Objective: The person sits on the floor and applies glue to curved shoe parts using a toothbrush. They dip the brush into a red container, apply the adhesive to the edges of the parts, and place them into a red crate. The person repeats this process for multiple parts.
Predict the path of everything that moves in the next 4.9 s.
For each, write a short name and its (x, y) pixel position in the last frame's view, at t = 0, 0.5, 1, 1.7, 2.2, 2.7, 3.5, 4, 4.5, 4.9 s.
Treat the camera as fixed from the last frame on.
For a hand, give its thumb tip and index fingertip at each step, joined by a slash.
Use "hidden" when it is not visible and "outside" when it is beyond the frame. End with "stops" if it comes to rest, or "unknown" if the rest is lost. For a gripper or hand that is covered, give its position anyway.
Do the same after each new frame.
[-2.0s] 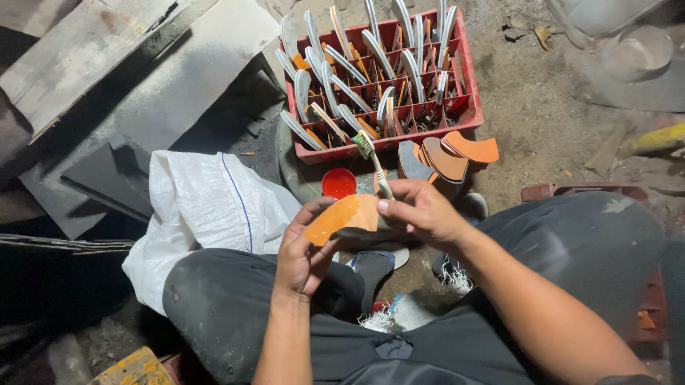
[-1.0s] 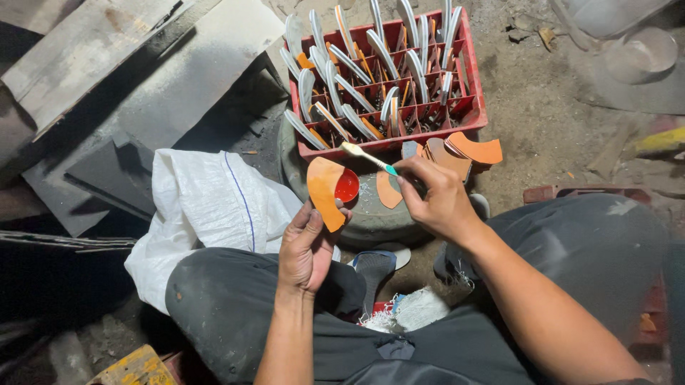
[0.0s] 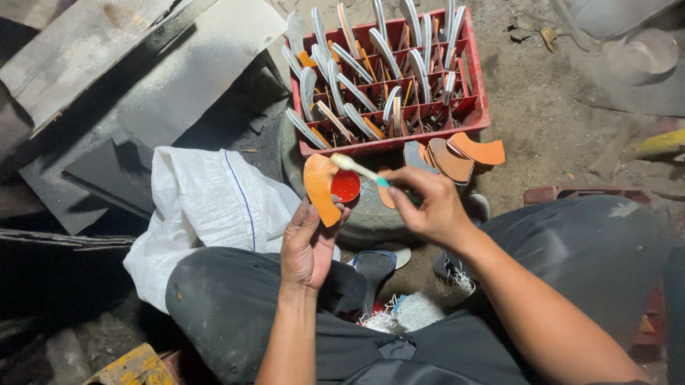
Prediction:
white and green toothbrush: (375, 179) (372, 182) (365, 197) (384, 168) (384, 174) (574, 71) (592, 62) (580, 62) (549, 71) (462, 106)
orange curved shoe part: (319, 188) (315, 188) (328, 190) (340, 195) (325, 194) (354, 168) hidden hidden hidden hidden
left hand: (311, 210)/(320, 192) (306, 208)/(315, 193) (315, 211)/(324, 192) (325, 215)/(334, 199) (312, 214)/(324, 197) (340, 192)/(347, 170) (441, 114)/(437, 110) (443, 118)/(437, 119) (335, 131)/(342, 113) (184, 229)/(194, 226)
right hand: (394, 191)/(386, 177) (401, 199)/(391, 185) (397, 210)/(383, 193) (406, 180)/(400, 168) (409, 188)/(401, 178) (581, 105)/(584, 96) (602, 92)/(607, 77) (590, 89)/(596, 76) (563, 95)/(560, 87) (479, 124)/(477, 118)

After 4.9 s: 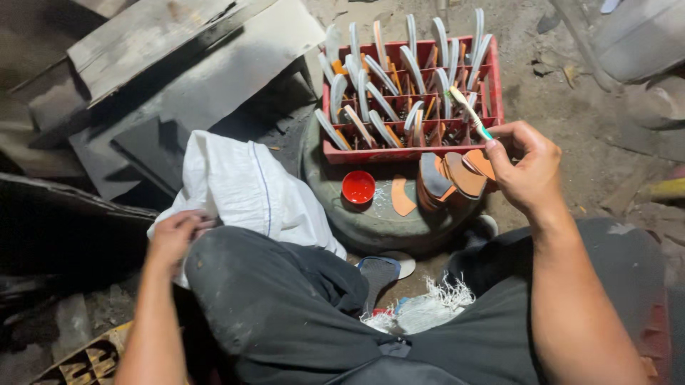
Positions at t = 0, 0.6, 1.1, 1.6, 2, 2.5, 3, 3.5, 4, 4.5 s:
white and green toothbrush: (476, 121) (443, 127) (439, 125) (429, 123) (450, 121) (448, 129) (440, 141) (436, 141) (436, 145) (430, 146)
large grey curved shoe part: hidden hidden hidden hidden hidden (126, 283) (187, 277) (193, 313) (128, 312) (192, 282)
left hand: (205, 206)/(213, 205) (269, 216)/(270, 216) (272, 225)/(269, 221) (269, 229)/(265, 222) (218, 212)/(209, 202) (106, 303)/(98, 296) (198, 302)/(179, 294) (216, 348)/(189, 319) (166, 327)/(149, 310) (207, 319)/(184, 288)
right hand: (491, 139)/(489, 133) (457, 147)/(458, 137) (454, 143)/(455, 133) (444, 139)/(444, 132) (465, 142)/(466, 131) (466, 150)/(464, 139) (459, 162)/(457, 150) (456, 161)/(453, 151) (454, 164)/(450, 154) (448, 164)/(445, 154)

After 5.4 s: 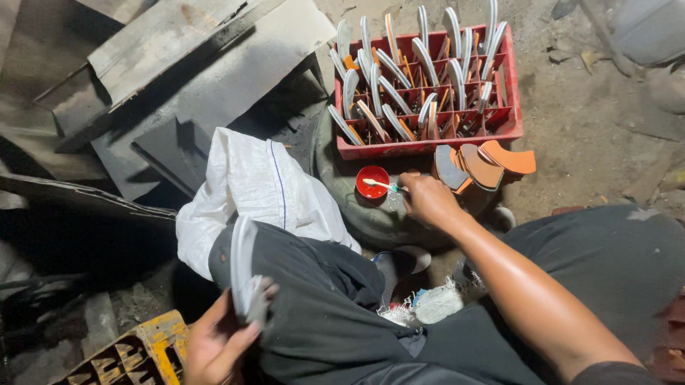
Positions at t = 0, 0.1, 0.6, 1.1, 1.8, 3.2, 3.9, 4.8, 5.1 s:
white and green toothbrush: (390, 187) (386, 186) (389, 178) (410, 192) (396, 197) (410, 171) (403, 185) (381, 205) (408, 199)
large grey curved shoe part: (244, 269) (273, 243) (318, 204) (323, 211) (349, 216) (345, 210) (339, 208) (351, 213) (351, 213)
left hand: (253, 330)/(252, 283) (284, 291)/(284, 252) (321, 233)/(325, 212) (329, 239)/(330, 213) (348, 244)/(359, 218) (340, 243)/(355, 215) (338, 241)/(350, 214) (338, 237)/(361, 219) (335, 234)/(361, 223)
right hand: (407, 197)/(403, 183) (402, 193)/(398, 182) (400, 187)/(398, 175) (427, 203)/(427, 194) (411, 206)/(408, 190) (426, 187)/(424, 174) (424, 199)/(418, 184) (412, 222)/(397, 204) (438, 213)/(420, 198)

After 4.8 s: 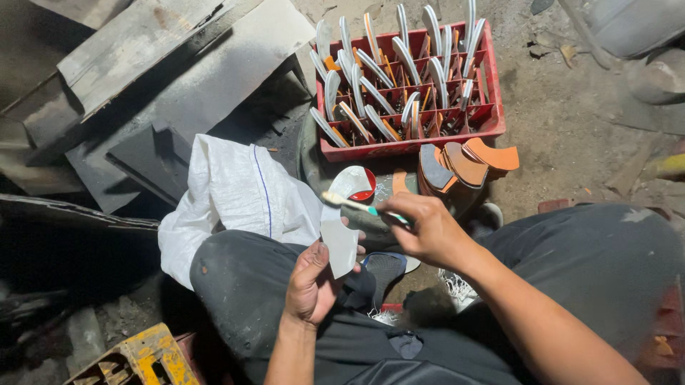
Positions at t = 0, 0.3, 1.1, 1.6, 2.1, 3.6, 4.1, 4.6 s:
white and green toothbrush: (366, 209) (392, 201) (391, 212) (396, 203) (398, 174) (373, 186) (377, 182) (381, 182)
large grey curved shoe part: (335, 218) (335, 218) (346, 223) (343, 220) (334, 217) (322, 205) (323, 204) (328, 211)
left hand: (323, 244)/(346, 223) (319, 240)/(346, 228) (327, 245)/(355, 238) (327, 246)/(353, 227) (330, 249)/(345, 222) (331, 247)/(316, 217) (332, 243)/(320, 214) (334, 248)/(322, 219)
right hand: (397, 224)/(382, 207) (423, 214)/(404, 200) (425, 221)/(408, 204) (431, 213)/(415, 197) (414, 193)/(408, 178) (389, 199)/(384, 185) (390, 193)/(389, 183) (394, 192)/(393, 183)

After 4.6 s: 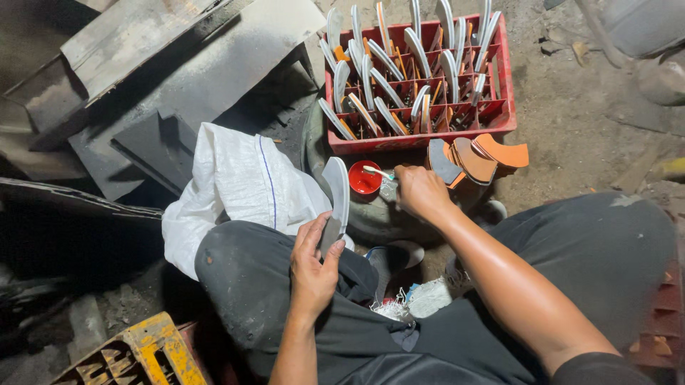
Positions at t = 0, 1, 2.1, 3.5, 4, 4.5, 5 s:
white and green toothbrush: (389, 176) (406, 200) (416, 179) (412, 185) (413, 197) (422, 175) (401, 203)
large grey curved shoe part: (337, 204) (353, 208) (373, 218) (373, 218) (365, 210) (367, 209) (356, 202)
left hand: (342, 241)/(330, 213) (340, 236)/(340, 204) (341, 251)/(354, 217) (342, 248)/(354, 214) (345, 242)/(348, 210) (348, 240)/(350, 208) (343, 233)/(342, 202)
right hand: (402, 187)/(401, 178) (434, 211)/(423, 197) (443, 196)/(438, 182) (436, 200)/(431, 187) (443, 213)/(433, 196) (452, 192)/(444, 176) (430, 221)/(421, 205)

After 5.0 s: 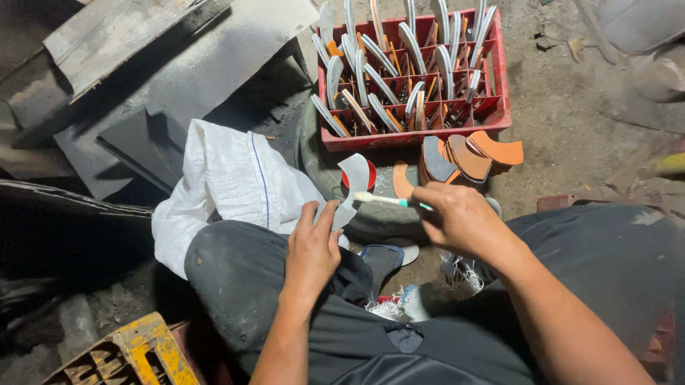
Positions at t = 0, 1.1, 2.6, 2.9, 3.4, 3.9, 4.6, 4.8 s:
white and green toothbrush: (395, 201) (392, 210) (410, 184) (455, 154) (587, 92) (598, 87) stops
large grey curved shoe part: (349, 200) (351, 198) (379, 209) (389, 206) (409, 149) (529, 68) (503, 87) (501, 87)
left hand: (336, 232)/(335, 200) (339, 230)/(337, 198) (344, 245)/(350, 212) (347, 244)/(353, 213) (378, 215)/(366, 176) (473, 124)/(477, 97) (470, 130)/(453, 104) (461, 176)/(446, 160)
right hand: (423, 219)/(415, 203) (422, 224)/(413, 212) (435, 200)/(431, 185) (476, 171)/(470, 157) (594, 115)/(600, 104) (606, 114)/(611, 101) (606, 111)/(612, 94) (606, 111)/(610, 95)

